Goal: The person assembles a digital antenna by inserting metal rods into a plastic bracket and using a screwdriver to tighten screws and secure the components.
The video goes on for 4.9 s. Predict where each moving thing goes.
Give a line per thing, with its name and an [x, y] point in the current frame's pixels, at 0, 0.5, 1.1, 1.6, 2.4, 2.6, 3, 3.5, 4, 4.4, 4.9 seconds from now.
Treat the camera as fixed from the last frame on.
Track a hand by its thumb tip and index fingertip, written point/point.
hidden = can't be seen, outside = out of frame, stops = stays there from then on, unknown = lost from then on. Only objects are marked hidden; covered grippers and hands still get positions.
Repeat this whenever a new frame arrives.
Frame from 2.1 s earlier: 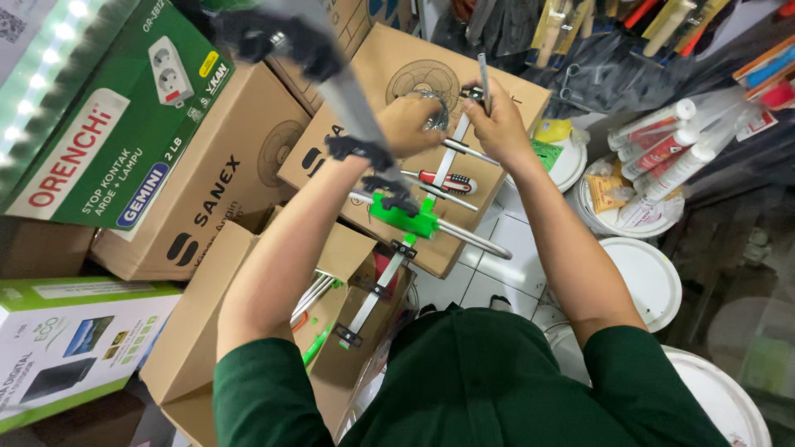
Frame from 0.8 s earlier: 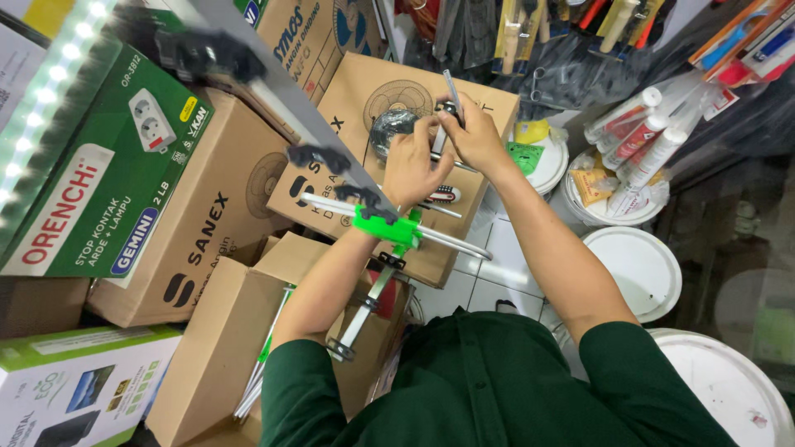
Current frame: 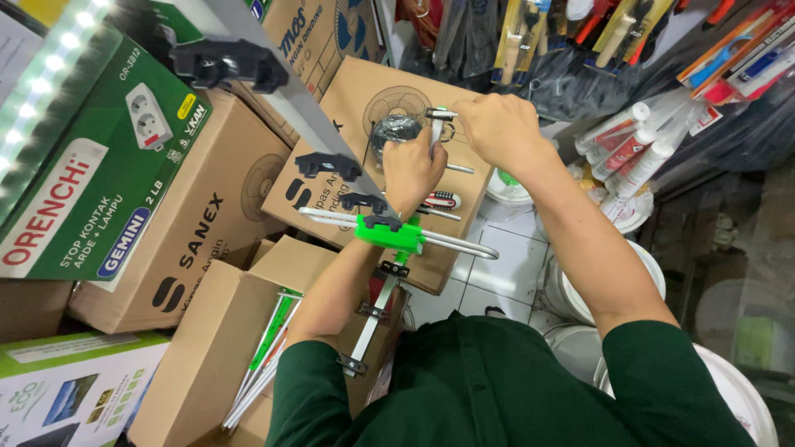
antenna with green housing: [389, 233] [395, 234] [406, 234] [402, 236] [400, 235] [391, 233] [395, 232] stops
left hand: [439, 143]/[431, 146] [437, 145]/[431, 142] [445, 146]/[440, 125] [445, 146]/[442, 139] [444, 146]/[439, 140] stops
right hand: [466, 117]/[459, 112] [468, 122]/[464, 118] [448, 118]/[438, 99] [453, 123]/[445, 114] [456, 123]/[453, 132] [469, 126]/[478, 118] [472, 126]/[472, 128] [479, 127]/[484, 125] [465, 118]/[465, 127] [492, 112]/[486, 106] [503, 127]/[497, 128]

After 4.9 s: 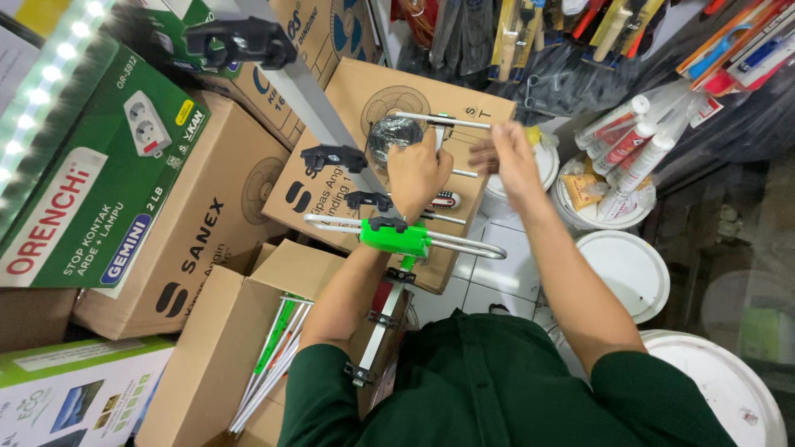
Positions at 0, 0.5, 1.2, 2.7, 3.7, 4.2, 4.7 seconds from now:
antenna with green housing: [394, 236] [392, 238] [391, 221] [415, 224] [402, 196] [403, 175] [402, 173]
short aluminium rod: [442, 120] [438, 121] [445, 121] [380, 128] [284, 174] [289, 159] [288, 156]
left hand: [441, 150]/[434, 147] [444, 142]/[432, 145] [401, 167]/[399, 142] [431, 236]/[434, 224] [406, 206]/[401, 193] [405, 194]/[400, 185] [404, 193]/[396, 181]
right hand: [497, 127]/[491, 128] [453, 169]/[435, 179] [426, 186]/[414, 189] [425, 180]/[413, 187] [426, 252]/[421, 245] [424, 232]/[414, 231] [423, 228]/[413, 233]

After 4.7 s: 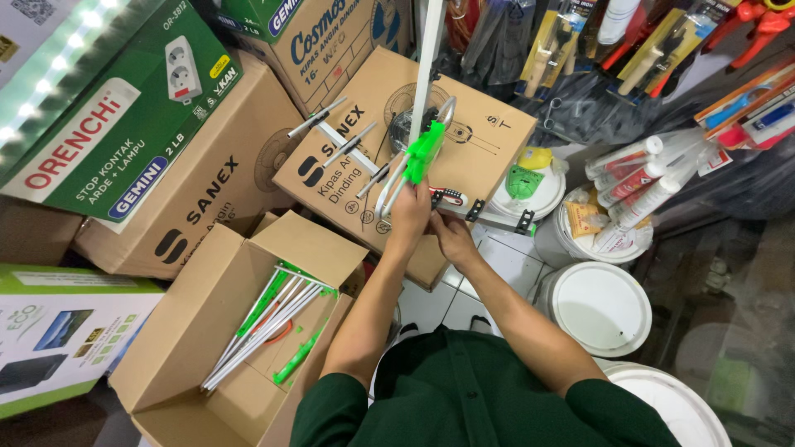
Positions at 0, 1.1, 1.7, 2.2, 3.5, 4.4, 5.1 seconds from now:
antenna with green housing: [424, 153] [437, 160] [422, 155] [423, 153] [394, 176] stops
short aluminium rod: [318, 117] [530, 204] stops
left hand: [423, 172]/[417, 160] [455, 323]/[441, 273] [418, 254]/[400, 221] [419, 252]/[396, 219] [199, 409]/[183, 384] [217, 395]/[197, 367] [212, 389]/[193, 363]
right hand: [432, 212]/[421, 216] [444, 267]/[410, 259] [456, 263]/[486, 228] [439, 267]/[464, 224] [253, 327]/[226, 314] [297, 271]/[304, 268] [276, 325]/[269, 317]

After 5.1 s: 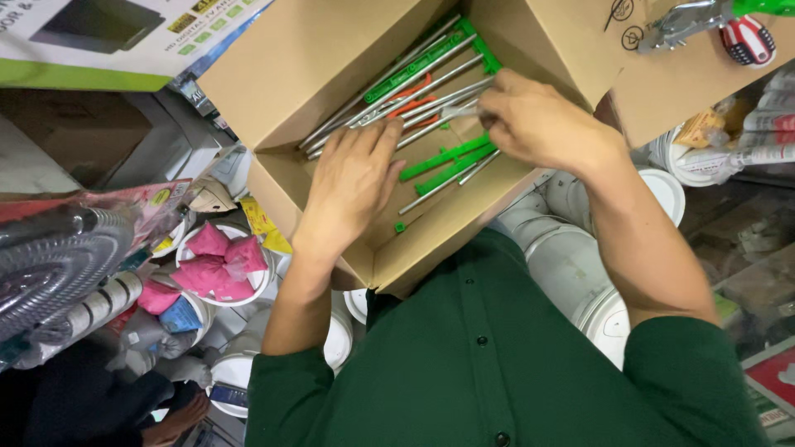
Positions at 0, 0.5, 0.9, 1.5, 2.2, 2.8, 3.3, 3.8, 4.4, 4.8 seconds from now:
bunch of short aluminium rods: [450, 184] [452, 183] [457, 180] [460, 199] [451, 151] [465, 266] [687, 259] [707, 236] [706, 174] [720, 155]
left hand: [400, 164]/[397, 119] [400, 167]/[394, 126] [400, 167]/[393, 126] [399, 173]/[392, 129] [384, 155]/[365, 103] [506, 281]/[532, 246] [676, 256]/[680, 235] [666, 176]/[670, 199] [657, 150]/[667, 157] [631, 12]/outside
right hand: [497, 129]/[487, 113] [502, 163]/[494, 162] [491, 175]/[482, 164] [481, 193]/[470, 181] [507, 163]/[505, 148] [480, 279]/[473, 256] [651, 265]/[638, 241] [685, 251]/[679, 239] [674, 186]/[671, 176] [658, 149]/[662, 154]

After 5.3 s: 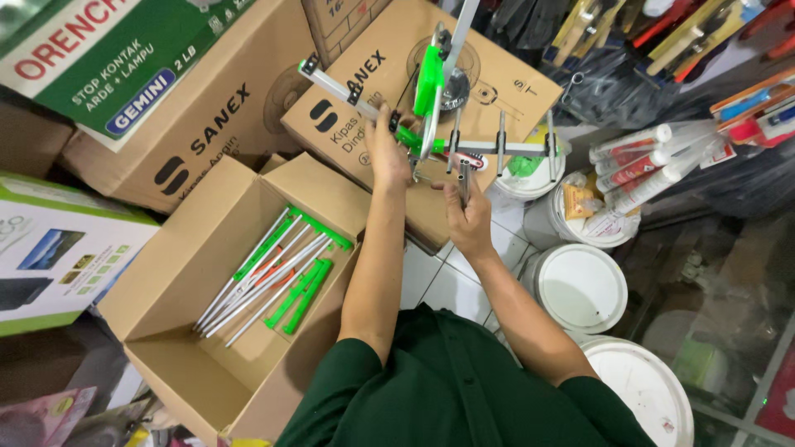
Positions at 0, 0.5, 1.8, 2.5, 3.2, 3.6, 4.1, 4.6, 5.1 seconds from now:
antenna with green housing: [430, 82] [448, 88] [473, 93] [471, 95] [467, 96] [466, 92] [458, 96] stops
short aluminium rod: [550, 145] [541, 95] hidden hidden [511, 61] [506, 56] [506, 60] [514, 66] [517, 68]
bunch of short aluminium rods: [465, 183] [516, 156] [500, 155] [471, 144] [439, 128] stops
short aluminium rod: hidden hidden hidden hidden hidden [490, 181] [458, 158] stops
left hand: [385, 109]/[384, 102] [401, 129]/[403, 119] [443, 168]/[444, 151] [444, 171]/[444, 154] [442, 170]/[441, 155] [438, 171]/[431, 144] [432, 169]/[418, 151] stops
right hand: [448, 184]/[453, 158] [483, 160]/[477, 151] [476, 197]/[470, 191] [445, 179]/[444, 162] [463, 175]/[456, 158] [494, 192]/[494, 185] [471, 168]/[464, 154] [466, 164]/[454, 156] [463, 164]/[456, 151]

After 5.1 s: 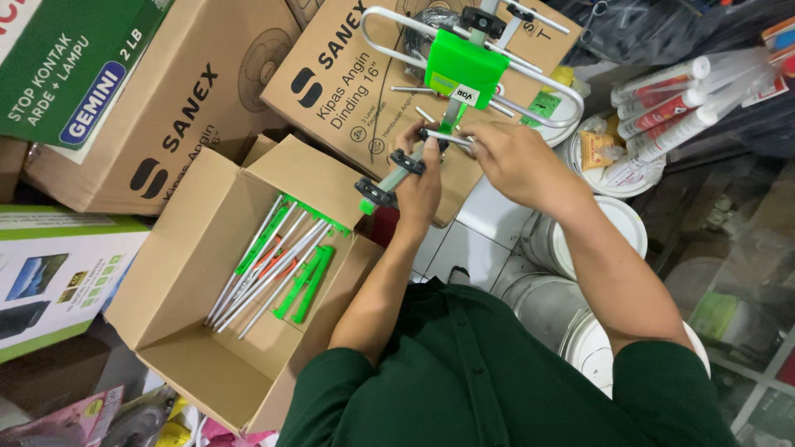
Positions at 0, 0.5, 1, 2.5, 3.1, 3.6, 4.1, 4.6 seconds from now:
short aluminium rod: [532, 15] [521, 11] [523, 10] [510, 7] stops
short aluminium rod: [462, 140] [460, 140] [457, 139] [435, 138] [430, 135] [428, 132] [429, 134] [435, 135]
left hand: [434, 141]/[423, 124] [435, 137]/[427, 127] [430, 141]/[426, 122] [433, 146]/[431, 121] [435, 147]/[428, 120] [436, 145]/[431, 120] [438, 145]/[430, 120] [437, 148]/[387, 122]
right hand: [471, 147]/[462, 132] [462, 154]/[464, 136] [451, 147]/[457, 145] [462, 156]/[455, 145] [453, 150]/[450, 137] [452, 148]/[450, 134] [461, 145]/[460, 130] [488, 154]/[481, 140]

